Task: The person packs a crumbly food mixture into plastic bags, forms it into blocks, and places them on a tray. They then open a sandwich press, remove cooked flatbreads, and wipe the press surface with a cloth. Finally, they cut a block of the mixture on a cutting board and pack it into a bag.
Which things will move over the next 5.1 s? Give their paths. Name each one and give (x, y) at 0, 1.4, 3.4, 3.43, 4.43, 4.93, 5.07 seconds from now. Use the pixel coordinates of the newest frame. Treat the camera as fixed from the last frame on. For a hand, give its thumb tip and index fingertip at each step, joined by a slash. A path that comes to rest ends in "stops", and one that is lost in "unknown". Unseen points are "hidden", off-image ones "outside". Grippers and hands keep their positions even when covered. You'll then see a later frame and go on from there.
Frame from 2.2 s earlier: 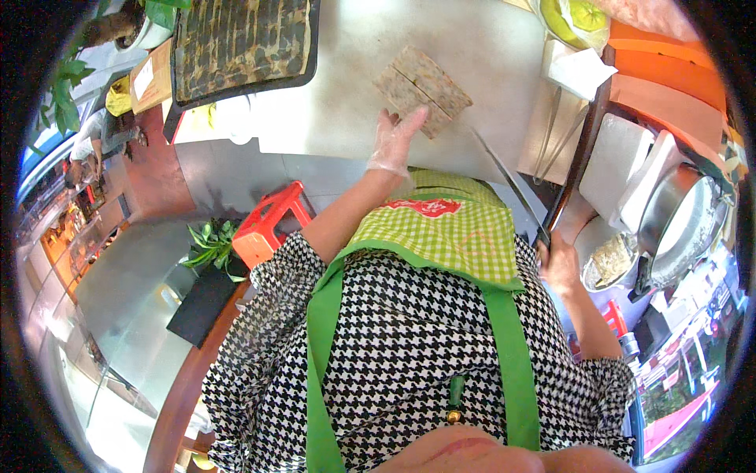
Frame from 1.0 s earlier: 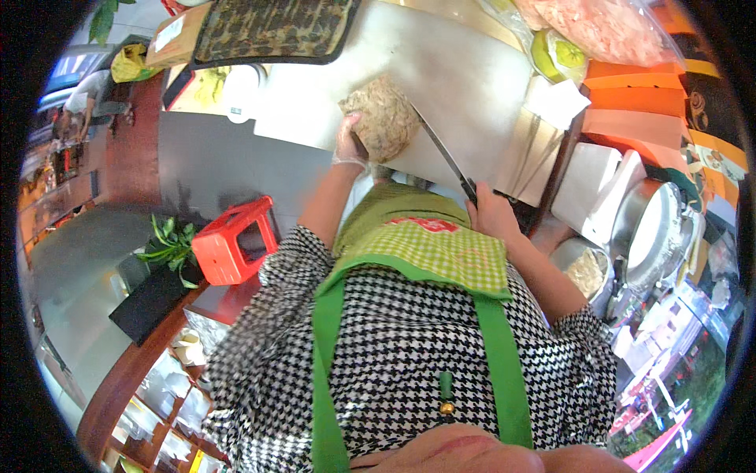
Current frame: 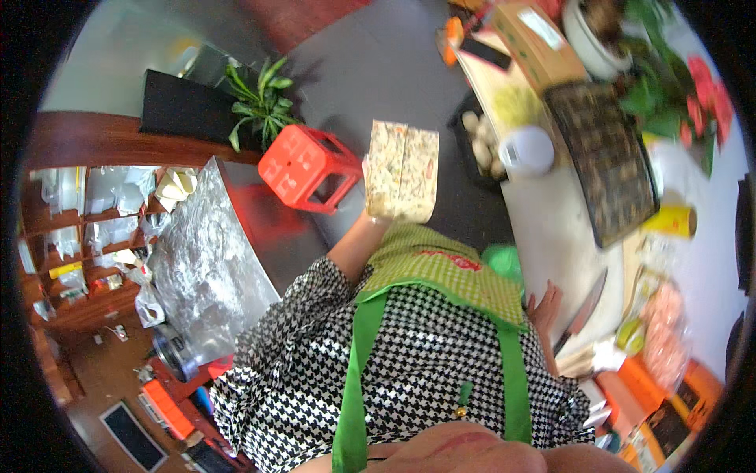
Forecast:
speckled beige food block: (385, 169) (279, 70) outside outside outside outside outside
speckled beige food block: (419, 174) (302, 61) outside outside outside outside outside
left hand: (376, 156)/(407, 147) (272, 45)/(293, 29) outside outside outside outside outside
right hand: (534, 299)/(551, 284) (507, 151)/(515, 154) outside outside outside outside outside

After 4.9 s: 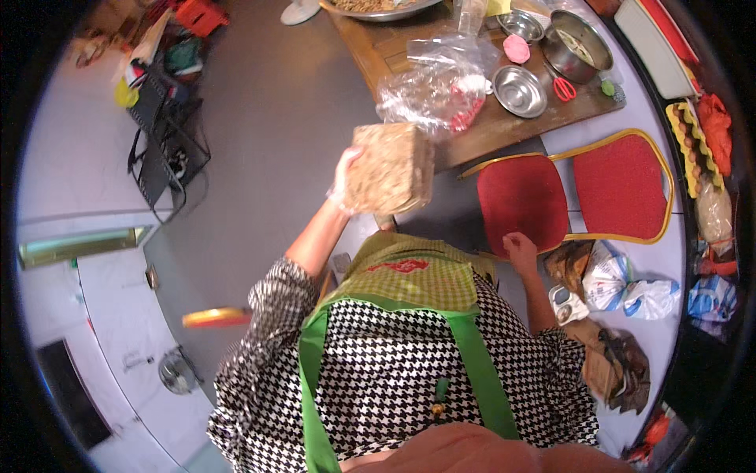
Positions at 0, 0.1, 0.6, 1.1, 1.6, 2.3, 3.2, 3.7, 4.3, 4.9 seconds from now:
speckled beige food block: (385, 168) (422, 145) (449, 176) (492, 187) (492, 187) (492, 187) (492, 187) (492, 187) (499, 180) (511, 222)
speckled beige food block: (422, 169) (445, 173) (462, 195) (480, 219) (480, 219) (480, 219) (480, 219) (480, 219) hidden hidden
clear plastic bag: (451, 53) (451, 53) (451, 53) (596, 208) (660, 313) (642, 362) (589, 385) (586, 358) (626, 363) (618, 305)
left hand: (356, 145)/(388, 143) (409, 119)/(431, 130) (445, 149)/(445, 138) (487, 215)/(487, 218) (558, 322)/(553, 315) (588, 282)/(583, 278) (535, 322)/(539, 319) (540, 305)/(543, 306) (541, 218)/(494, 168) (510, 278)/(546, 214)
right hand: (500, 239)/(503, 239) (493, 258)/(495, 260) (488, 243)/(493, 239) (578, 210)/(584, 209) (633, 286)/(635, 284) (624, 342)/(626, 327) (538, 357)/(553, 339) (528, 358)/(549, 330) (583, 339)/(607, 313) (574, 295)/(606, 287)

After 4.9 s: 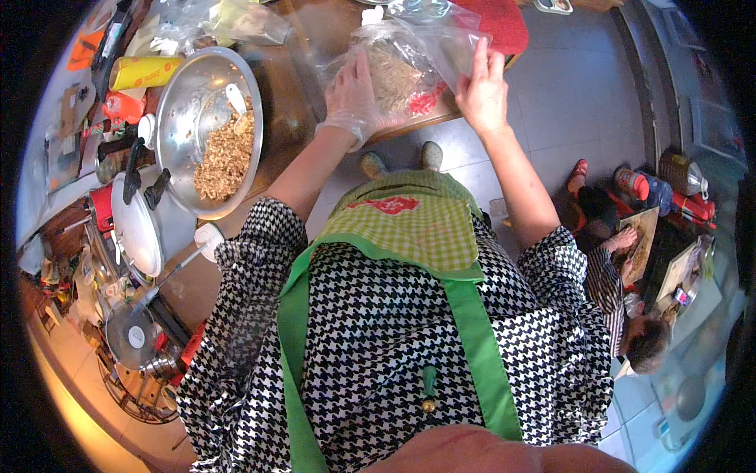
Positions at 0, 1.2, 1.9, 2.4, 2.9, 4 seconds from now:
speckled beige food block: (390, 73) (368, 105) (384, 132) (382, 129) (384, 132) (407, 125)
clear plastic bag: (444, 43) (430, 45) (411, 47) (414, 56) (393, 73) (428, 86)
left hand: (397, 117)/(360, 50) (304, 101)/(362, 78) (332, 115)/(379, 113) (333, 114)/(377, 111) (342, 125)/(374, 122) (376, 127)/(387, 110)
right hand: (466, 75)/(485, 39) (458, 75)/(455, 27) (424, 98)/(385, 62) (421, 102)/(421, 93) (410, 109)/(412, 106) (434, 129)/(434, 128)

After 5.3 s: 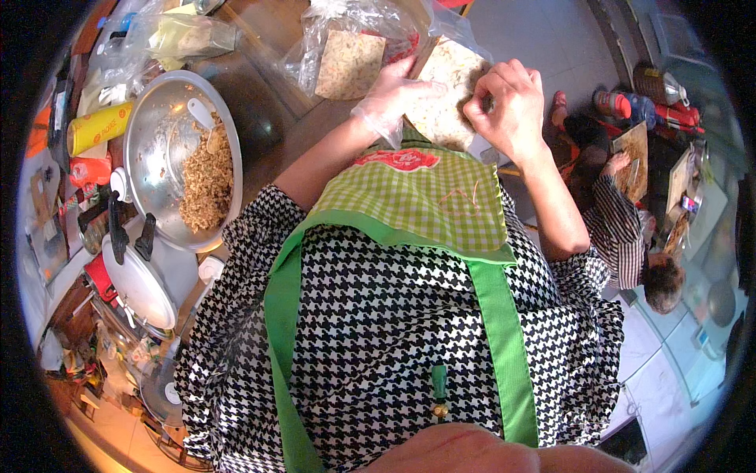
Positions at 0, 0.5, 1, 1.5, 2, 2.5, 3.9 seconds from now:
clear plastic bag: (456, 32) (458, 40) (457, 40) (461, 38) (460, 36) (458, 23) (486, 11)
left hand: (438, 88)/(442, 64) (442, 98)/(446, 75) (441, 95)/(446, 74) (439, 92)/(444, 71) (438, 91)/(444, 72) (425, 81)/(430, 62) (437, 75)/(445, 57)
right hand: (477, 102)/(486, 100) (479, 111)/(486, 108) (485, 112)/(490, 111) (494, 114)/(499, 110) (493, 110)/(498, 108) (556, 106)/(555, 106) (535, 79)/(538, 72)

